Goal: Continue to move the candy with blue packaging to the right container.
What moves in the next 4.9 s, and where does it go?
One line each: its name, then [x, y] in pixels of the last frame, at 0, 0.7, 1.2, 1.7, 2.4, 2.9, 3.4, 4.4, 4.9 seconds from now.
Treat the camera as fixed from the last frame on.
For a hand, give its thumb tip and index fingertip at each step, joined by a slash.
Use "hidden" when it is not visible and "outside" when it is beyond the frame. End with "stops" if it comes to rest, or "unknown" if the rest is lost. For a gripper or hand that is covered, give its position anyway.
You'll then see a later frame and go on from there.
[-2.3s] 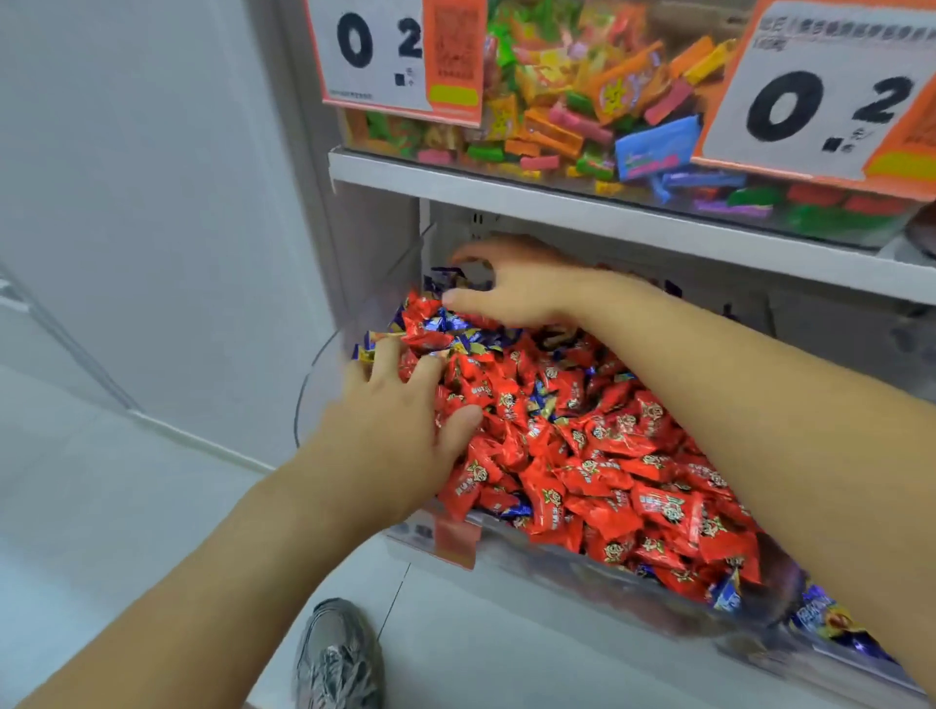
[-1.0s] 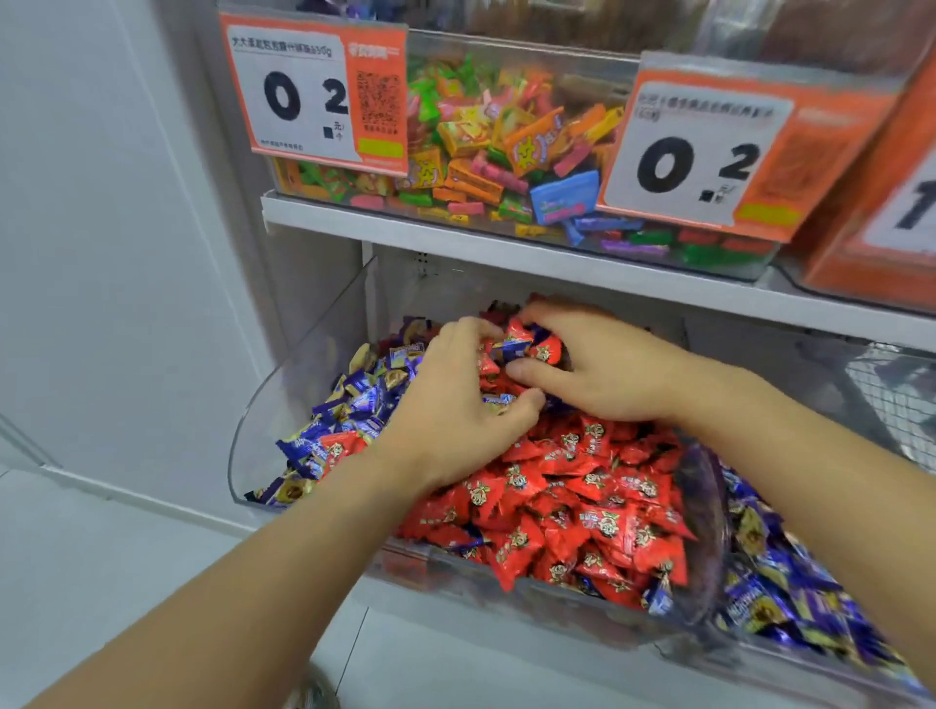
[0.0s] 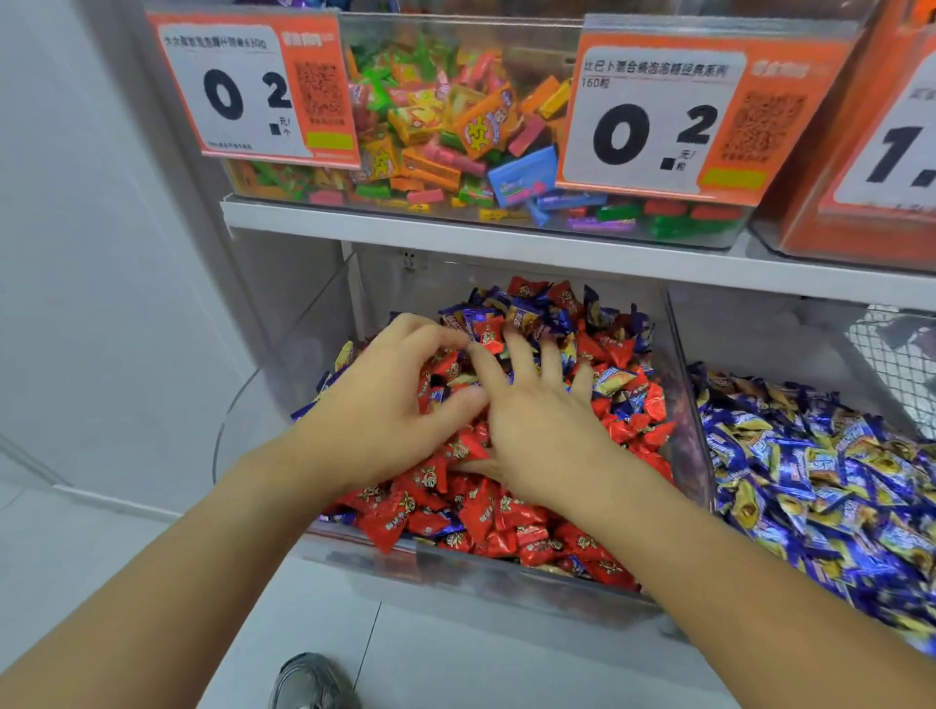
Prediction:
pile of red-wrapped candies: [475, 468] [510, 461] stops
handful of blue-wrapped candies: hidden hidden [474, 348] [516, 324] [530, 394] [596, 506] [422, 362] [388, 367] [495, 358]
handful of blue-wrapped candies: hidden hidden [611, 372] [589, 375] [619, 384] [621, 391] [614, 347] [525, 381] [578, 359]
left hand: [484, 390]/[476, 336] [491, 391]/[488, 350] [485, 333]/[492, 342] [541, 316]/[515, 332] [580, 411]/[578, 385] [626, 533]/[626, 486] [491, 365]/[459, 380] [411, 376]/[387, 394] [512, 347]/[518, 371]
right hand: [448, 455]/[472, 333] [562, 385]/[561, 381] [595, 387]/[584, 347] [544, 393]/[552, 381] [577, 394]/[599, 376] [590, 403]/[571, 375] [572, 345]/[583, 347] [509, 396]/[515, 359] [546, 366]/[588, 398]

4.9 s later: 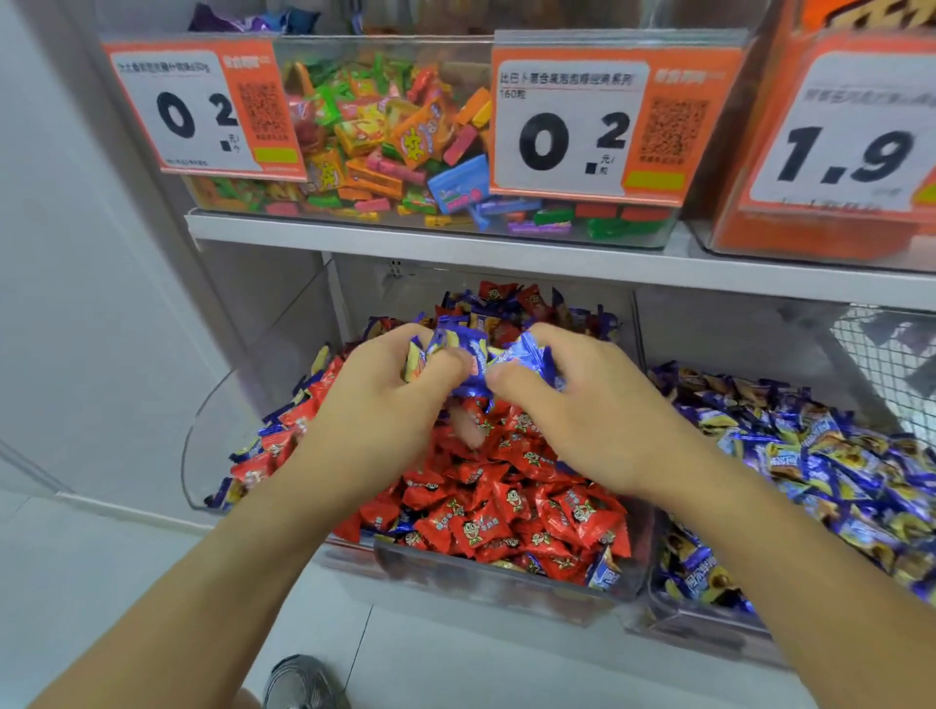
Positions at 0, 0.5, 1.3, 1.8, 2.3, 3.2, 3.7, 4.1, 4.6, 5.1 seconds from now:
handful of blue-wrapped candies: [446, 358] [768, 393] hidden hidden hidden hidden hidden hidden hidden hidden
handful of blue-wrapped candies: [524, 358] [822, 425] hidden hidden hidden hidden hidden hidden hidden hidden
handful of blue-wrapped candies: hidden hidden hidden hidden [447, 366] [382, 338] [388, 333] [391, 324] [457, 346] [786, 403]
handful of blue-wrapped candies: hidden hidden hidden hidden [501, 340] [507, 345] [473, 355] [482, 349] [513, 362] [879, 418]
left hand: [462, 348]/[470, 370] [776, 418]/[769, 393] [481, 387]/[459, 362] [443, 378]/[410, 316] [464, 376]/[464, 341] [371, 316]/[384, 330] [390, 322]/[398, 341] [391, 313]/[403, 328] [478, 327]/[475, 344] [807, 423]/[802, 391]
right hand: [492, 365]/[536, 396] [808, 389]/[812, 471] [640, 365]/[623, 358] [462, 379]/[439, 309] [487, 348]/[479, 329] [474, 369]/[482, 336] [452, 369]/[452, 352] [467, 362]/[466, 347] [497, 364]/[512, 372] [834, 427]/[819, 412]

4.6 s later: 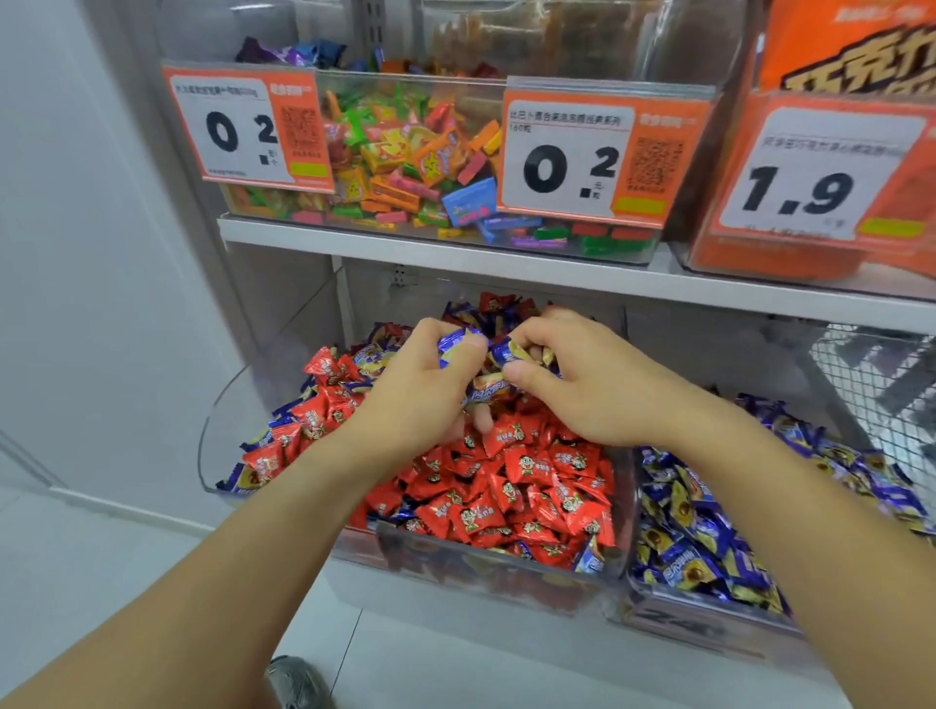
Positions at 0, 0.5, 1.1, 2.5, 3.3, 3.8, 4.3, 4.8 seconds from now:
handful of blue-wrapped candies: [461, 348] [757, 409] hidden hidden hidden hidden hidden hidden
handful of blue-wrapped candies: [512, 363] [840, 425] hidden hidden hidden hidden hidden hidden
handful of blue-wrapped candies: hidden hidden hidden [373, 350] [375, 359] [376, 364] [354, 330] [361, 313]
handful of blue-wrapped candies: hidden hidden hidden hidden [405, 328] [401, 355] [402, 316] [445, 353]
left hand: [481, 331]/[477, 347] [775, 426]/[771, 398] [649, 415]/[615, 378] [400, 343]/[421, 331] [356, 320]/[375, 324] [400, 376]/[378, 353] [367, 324]/[369, 307] [365, 292]/[373, 324]
right hand: [497, 365]/[511, 372] [801, 433]/[788, 419] [668, 466]/[659, 409] [457, 381]/[469, 374] [408, 317]/[391, 305] [387, 384]/[361, 344] [380, 342]/[369, 298] [430, 368]/[419, 340]

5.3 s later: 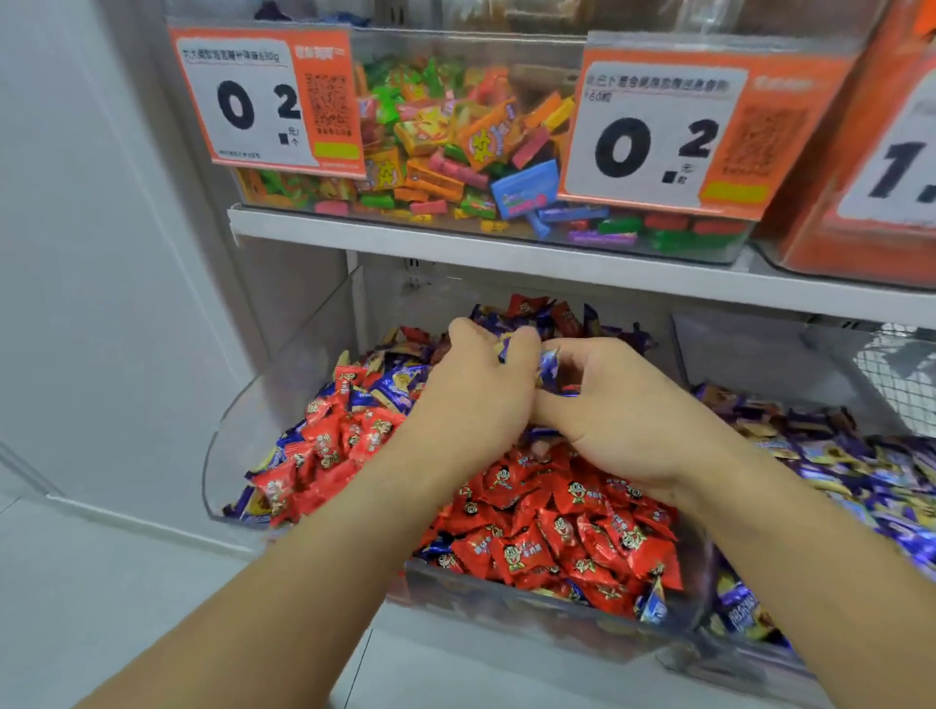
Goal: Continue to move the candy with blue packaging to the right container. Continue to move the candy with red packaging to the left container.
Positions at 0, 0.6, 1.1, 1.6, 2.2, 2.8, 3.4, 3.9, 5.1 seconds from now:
pile of red-wrapped candies: [497, 490] [497, 490] [497, 490] [555, 510] [461, 454] [478, 452] [481, 469] stops
handful of blue-wrapped candies: [505, 348] [753, 386] [755, 433] hidden hidden hidden hidden hidden hidden
handful of blue-wrapped candies: [551, 368] [875, 417] [897, 450] hidden hidden hidden hidden hidden hidden
handful of blue-wrapped candies: hidden hidden hidden hidden hidden hidden [405, 339] [433, 391] hidden
left hand: [530, 324]/[505, 348] [796, 390]/[782, 366] [769, 435]/[799, 414] [631, 431]/[613, 391] [474, 428]/[456, 375] [424, 406]/[411, 366] [416, 366]/[366, 305] [432, 391]/[440, 348] [444, 313]/[469, 341]
right hand: [506, 398]/[494, 385] [825, 440]/[812, 389] [836, 463]/[833, 422] [793, 417]/[774, 404] [454, 458]/[458, 382] [452, 335]/[475, 332] [437, 389]/[396, 333] [483, 423]/[443, 391] [516, 356]/[519, 356]

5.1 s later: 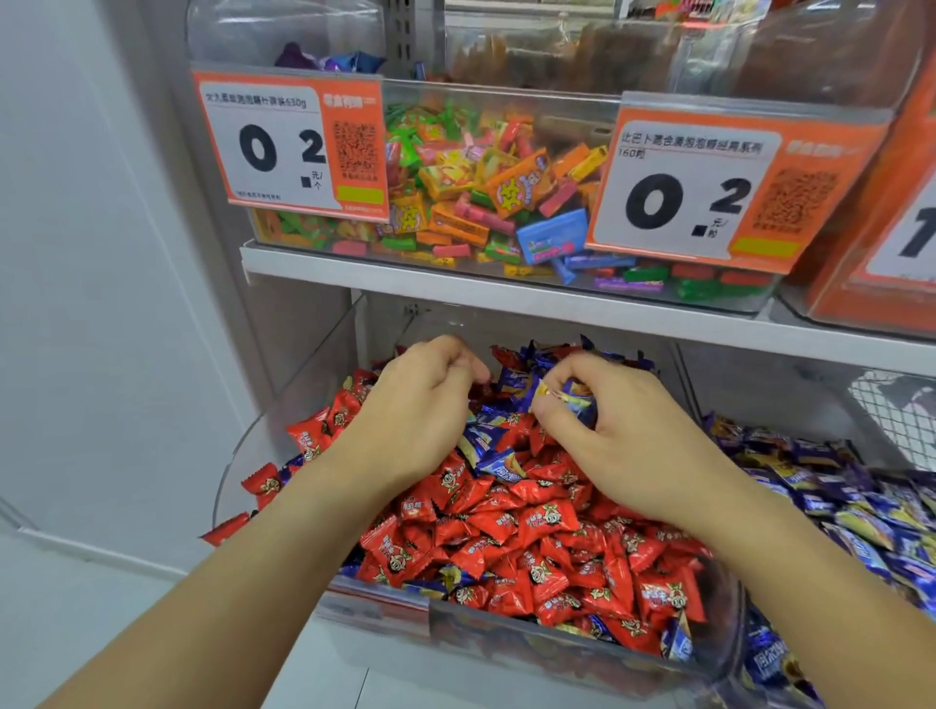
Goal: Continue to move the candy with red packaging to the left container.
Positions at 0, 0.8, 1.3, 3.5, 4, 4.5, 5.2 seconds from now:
pile of red-wrapped candies: [505, 512] [505, 512] [505, 512] [471, 447] [502, 475] [480, 453] [469, 455]
handful of blue-wrapped candies: hidden [447, 385] [513, 390] hidden hidden hidden hidden
handful of blue-wrapped candies: [560, 399] [541, 430] [577, 390] hidden hidden hidden hidden
left hand: [458, 351]/[483, 379] [464, 391]/[423, 410] [531, 381]/[514, 419] [527, 535]/[544, 464] [484, 432]/[482, 416] [553, 526]/[532, 482] [559, 518]/[533, 482]
right hand: [533, 397]/[535, 396] [508, 436]/[509, 428] [544, 378]/[532, 371] unknown

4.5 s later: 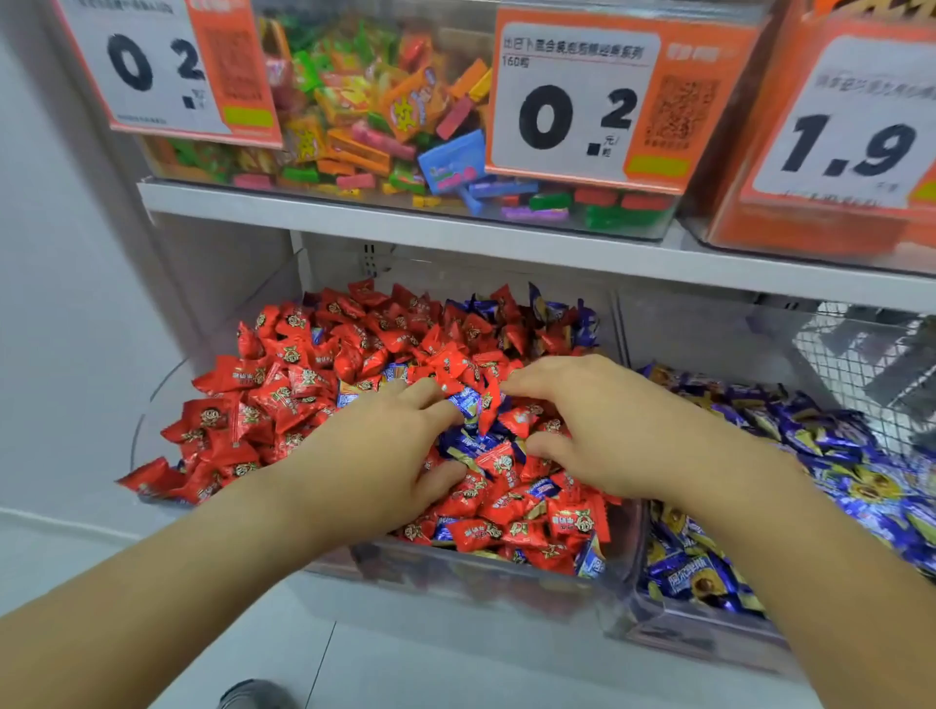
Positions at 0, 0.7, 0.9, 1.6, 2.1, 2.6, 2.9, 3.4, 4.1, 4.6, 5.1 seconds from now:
pile of red-wrapped candies: [388, 387] [377, 390] [375, 367] stops
handful of blue-wrapped candies: hidden hidden hidden [435, 384] [434, 402] [432, 417] [447, 420] [427, 411] [377, 379] [427, 426] [457, 352]
handful of blue-wrapped candies: hidden [501, 409] [501, 409] [511, 363] [478, 382] [481, 401] [485, 404] [478, 391] [477, 370] [515, 363] [578, 366]
left hand: [478, 465]/[466, 427] [488, 459]/[467, 427] [484, 452]/[479, 412] [450, 397]/[444, 378] [470, 407]/[453, 416] [455, 439]/[440, 380] [466, 432]/[449, 398] [429, 404]/[427, 395] [426, 378]/[434, 374] [468, 454]/[455, 421] [484, 347]/[477, 360]
right hand: [514, 440]/[491, 374] [500, 369]/[485, 315] [505, 376]/[491, 356] [522, 360]/[494, 359] [490, 393]/[476, 351] [463, 458]/[457, 367] [469, 440]/[455, 381] [458, 409]/[462, 376] [442, 394]/[449, 386] [497, 348]/[536, 390] [575, 333]/[566, 367]

